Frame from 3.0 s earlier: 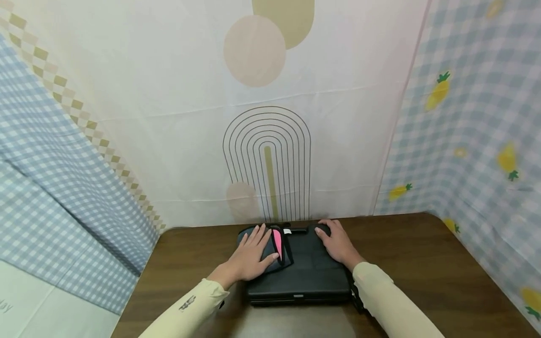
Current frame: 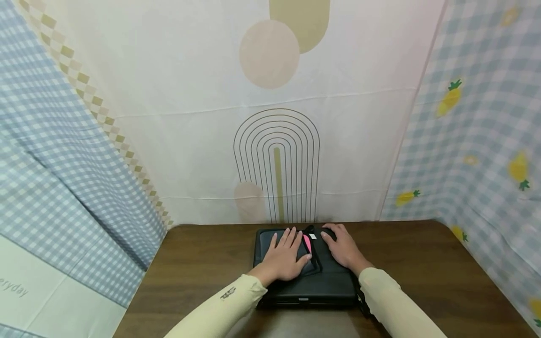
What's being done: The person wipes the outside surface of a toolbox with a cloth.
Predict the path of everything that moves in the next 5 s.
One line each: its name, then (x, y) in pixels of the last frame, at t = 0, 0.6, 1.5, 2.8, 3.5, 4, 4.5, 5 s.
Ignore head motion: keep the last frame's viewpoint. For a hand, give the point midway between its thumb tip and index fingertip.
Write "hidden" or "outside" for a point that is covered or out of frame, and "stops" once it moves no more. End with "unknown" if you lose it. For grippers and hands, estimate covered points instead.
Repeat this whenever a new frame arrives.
dark grey and pink cloth: (289, 253) (288, 244) (266, 239) (262, 255) (263, 285) (264, 287) (283, 287) (286, 287)
left hand: (308, 243) (306, 235) (270, 223) (260, 240) (270, 283) (278, 288) (303, 284) (306, 280)

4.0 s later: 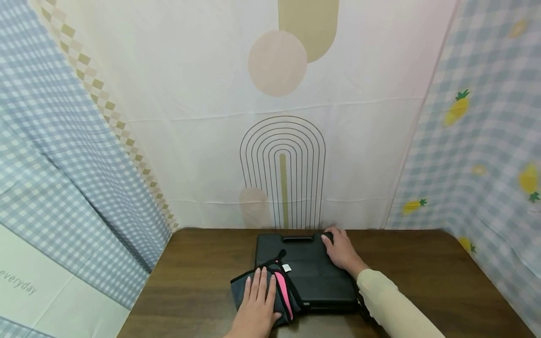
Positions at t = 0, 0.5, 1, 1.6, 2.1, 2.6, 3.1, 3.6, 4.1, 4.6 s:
dark grey and pink cloth: (267, 293) (286, 294) (288, 294) (281, 268) (278, 248) (277, 246) (271, 246) (268, 270) (269, 295) (272, 295)
left hand: (281, 295) (306, 291) (310, 287) (294, 259) (283, 234) (281, 232) (271, 232) (264, 253) (269, 283) (286, 294)

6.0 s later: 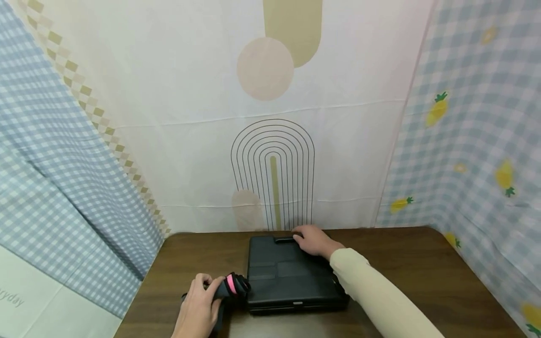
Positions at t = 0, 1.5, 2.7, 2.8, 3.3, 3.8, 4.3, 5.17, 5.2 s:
dark grey and pink cloth: (218, 296) (211, 295) (205, 297) (205, 296) (208, 296) (210, 295) (210, 294) (213, 293) (213, 292)
left hand: (227, 287) (217, 286) (210, 288) (210, 287) (211, 286) (213, 285) (213, 284) (217, 279) (218, 278)
right hand: (295, 234) (294, 227) (296, 288) (296, 299) (291, 305) (289, 301) (292, 249) (305, 230) (305, 230)

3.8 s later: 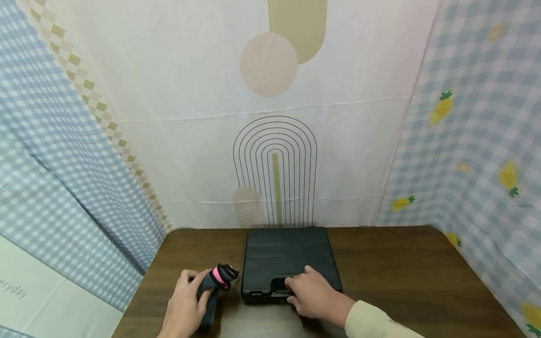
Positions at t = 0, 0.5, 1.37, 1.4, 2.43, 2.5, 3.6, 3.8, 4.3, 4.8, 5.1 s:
dark grey and pink cloth: (211, 290) (210, 290) (214, 288) (214, 287) (261, 278) (261, 278) (275, 253) (276, 246) (277, 245) (269, 245) (265, 245)
left hand: (214, 280) (214, 279) (218, 274) (219, 273) (277, 265) (278, 265) (292, 240) (292, 234) (292, 232) (282, 232) (273, 230)
right hand: (289, 298) (293, 246) (306, 228) stops

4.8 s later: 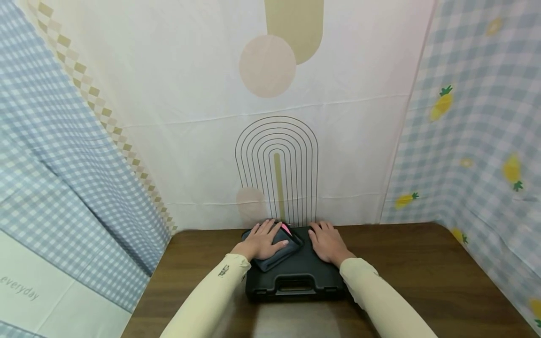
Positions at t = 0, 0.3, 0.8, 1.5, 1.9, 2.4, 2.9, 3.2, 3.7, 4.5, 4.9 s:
dark grey and pink cloth: (273, 245) (269, 244) (268, 248) (267, 288) (268, 287) (284, 281) (286, 280) (286, 279) (284, 267) (282, 246) (271, 244)
left hand: (286, 231) (276, 230) (275, 234) (283, 273) (288, 278) (306, 273) (311, 273) (309, 273) (306, 255) (294, 231) (280, 228)

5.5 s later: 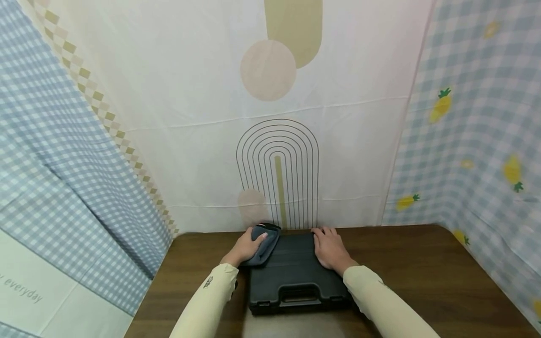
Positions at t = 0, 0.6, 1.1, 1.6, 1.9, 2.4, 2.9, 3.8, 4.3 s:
dark grey and pink cloth: (260, 245) (259, 261) (258, 294) (256, 293) (259, 293) (274, 291) (291, 289) (291, 281) (292, 256)
left hand: (262, 230) (257, 244) (259, 271) (269, 287) (275, 287) (297, 287) (316, 284) (313, 265) (311, 243)

